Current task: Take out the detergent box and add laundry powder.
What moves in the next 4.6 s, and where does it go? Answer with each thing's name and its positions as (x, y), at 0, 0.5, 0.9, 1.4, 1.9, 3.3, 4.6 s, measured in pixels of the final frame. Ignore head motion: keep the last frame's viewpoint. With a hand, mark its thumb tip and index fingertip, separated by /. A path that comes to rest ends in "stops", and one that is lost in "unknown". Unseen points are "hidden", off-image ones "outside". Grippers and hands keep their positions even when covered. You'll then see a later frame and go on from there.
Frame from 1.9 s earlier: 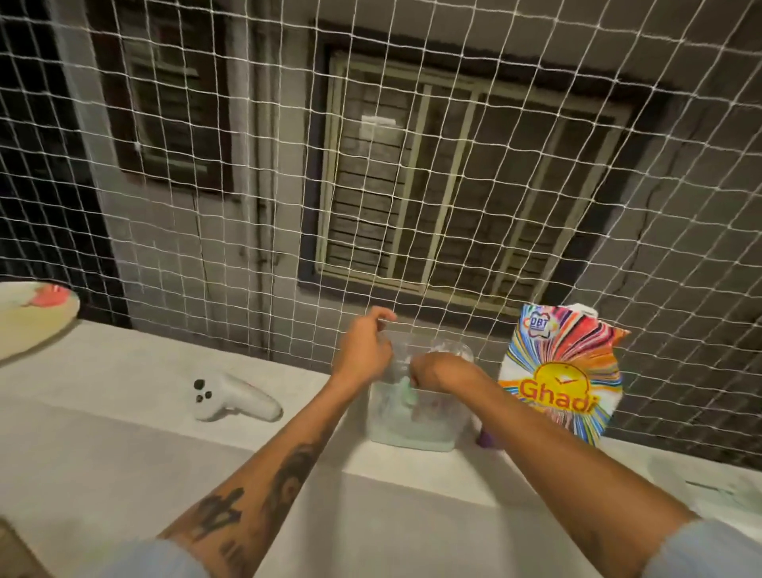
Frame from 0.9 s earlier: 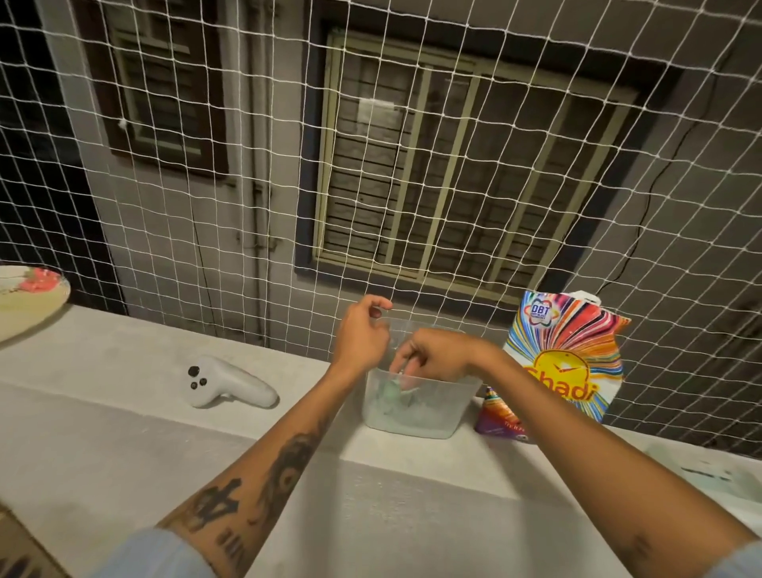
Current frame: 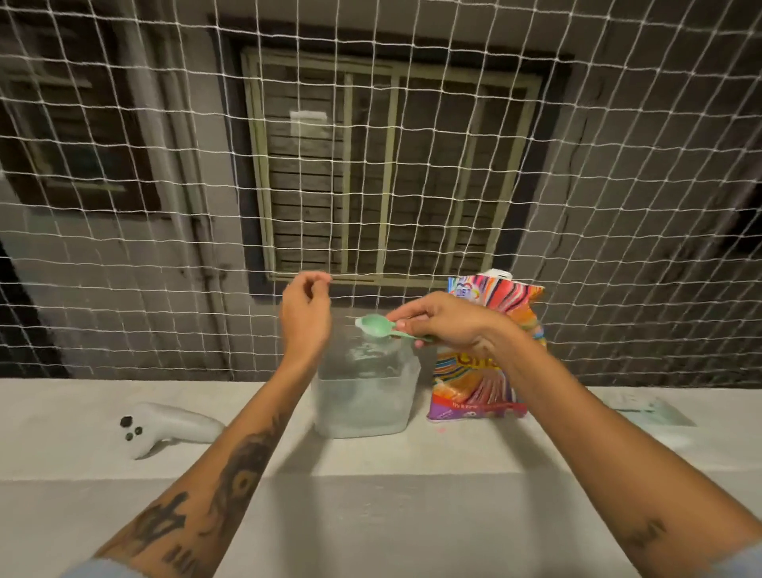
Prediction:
small green plastic scoop: (380, 327) (680, 346) (700, 390) (669, 402) (681, 395) (399, 292) (381, 399)
white detergent drawer: (645, 418) (645, 418) (653, 427) (642, 424) (643, 422) (665, 434) (665, 434)
left hand: (319, 282)/(334, 279) (563, 315)/(583, 311) (670, 442)/(606, 381) (656, 457)/(587, 373) (639, 458)/(587, 375) (352, 255)/(359, 260) (590, 328)/(593, 345)
right hand: (399, 327)/(386, 322) (704, 359)/(681, 350) (726, 405)/(715, 395) (698, 408)/(682, 388) (711, 414)/(692, 392) (417, 302)/(411, 287) (620, 344)/(617, 339)

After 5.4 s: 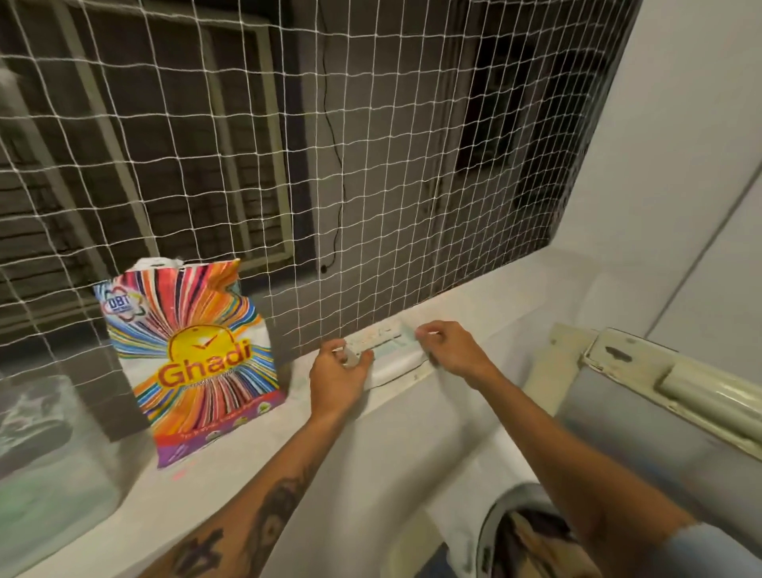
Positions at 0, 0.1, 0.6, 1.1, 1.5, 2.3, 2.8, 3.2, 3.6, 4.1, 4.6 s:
white detergent drawer: (386, 354) (388, 353) (496, 365) (670, 504) (638, 551) (631, 561) (624, 561) (625, 559) (629, 560) (628, 557) (625, 555)
left hand: (371, 350)/(348, 345) (370, 349)/(348, 342) (468, 351)/(452, 334) (635, 475)/(628, 451) (609, 530)/(605, 501) (599, 541)/(606, 516) (589, 541)/(598, 515) (592, 540)/(598, 513) (594, 539)/(600, 513) (603, 546)/(601, 515) (604, 560)/(597, 512)
right hand: (418, 331)/(418, 335) (419, 331)/(419, 338) (513, 380)/(526, 360) (695, 536)/(722, 533) outside outside outside outside outside outside outside

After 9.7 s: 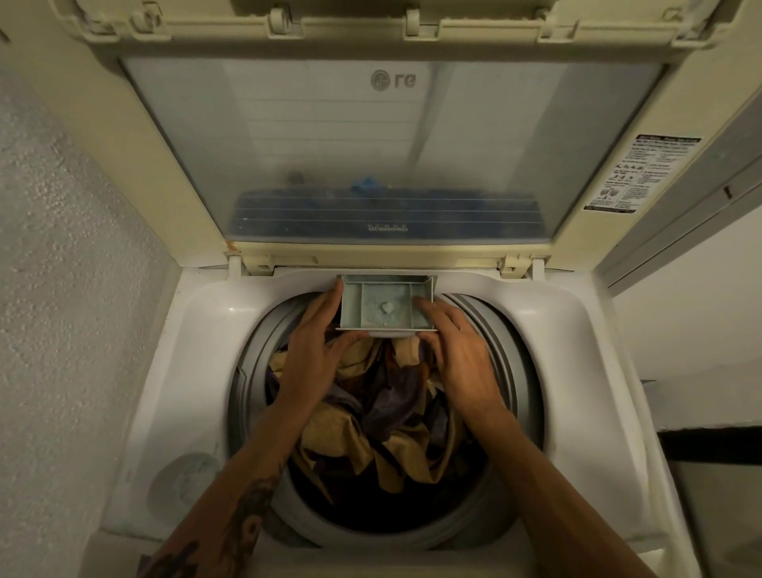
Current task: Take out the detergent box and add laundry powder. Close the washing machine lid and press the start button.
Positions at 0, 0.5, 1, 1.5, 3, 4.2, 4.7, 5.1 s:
white detergent drawer: (387, 305) (388, 297) (386, 288) (382, 286) (384, 292) (384, 292) hidden hidden
blue and cream washing machine lid with window: (391, 137) (391, 137) (391, 137) (391, 137) (407, 126) (403, 205) (380, 417) (389, 416)
left hand: (357, 330)/(336, 278) (357, 309)/(339, 277) (340, 291)/(338, 285) (345, 283)/(337, 288) outside (362, 42)/outside outside outside/(361, 549)
right hand: (429, 333)/(418, 296) (436, 304)/(429, 277) (419, 292)/(448, 287) (422, 284)/(452, 288) outside (534, 147)/outside outside/(475, 537) (472, 576)/(449, 554)

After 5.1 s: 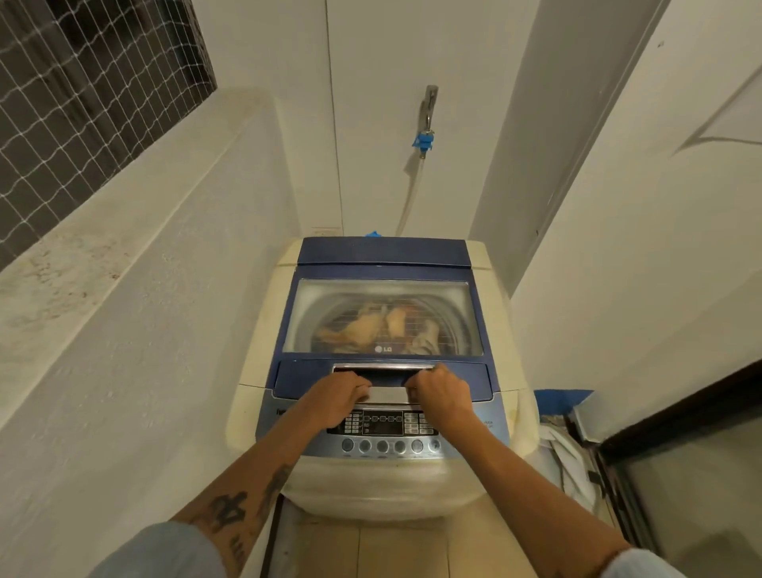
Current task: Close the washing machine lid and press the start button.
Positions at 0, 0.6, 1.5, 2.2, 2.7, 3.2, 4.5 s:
left hand: (365, 386)/(370, 386) (356, 400)/(369, 384) (360, 423)/(349, 393) (338, 456)/(326, 428) (344, 456)/(334, 428) (341, 454)/(330, 427) (329, 452)/(318, 426)
right hand: (420, 386)/(412, 387) (420, 429)/(409, 395) (486, 459)/(475, 418) (473, 466)/(471, 424) (470, 467)/(471, 424) (470, 468)/(471, 423) (429, 478)/(440, 423)

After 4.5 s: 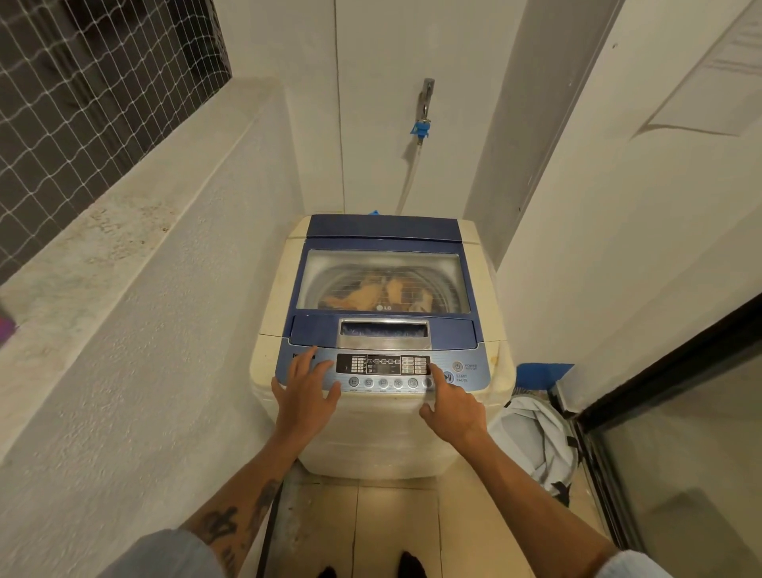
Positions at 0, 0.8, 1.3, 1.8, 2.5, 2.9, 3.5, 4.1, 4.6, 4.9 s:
left hand: (339, 384)/(329, 364) (337, 385)/(328, 364) (331, 389)/(322, 369) (330, 392)/(322, 372) (329, 388)/(320, 370) (329, 387)/(321, 366) (363, 372)/(359, 353) (354, 370)/(348, 353) stops
right hand: (422, 403)/(432, 361) (402, 405)/(409, 359) (375, 423)/(370, 374) (373, 431)/(364, 378) (375, 430)/(368, 376) (382, 423)/(380, 370) (444, 435)/(451, 369) (437, 418)/(446, 367) (443, 417)/(452, 365) (446, 419)/(456, 364)

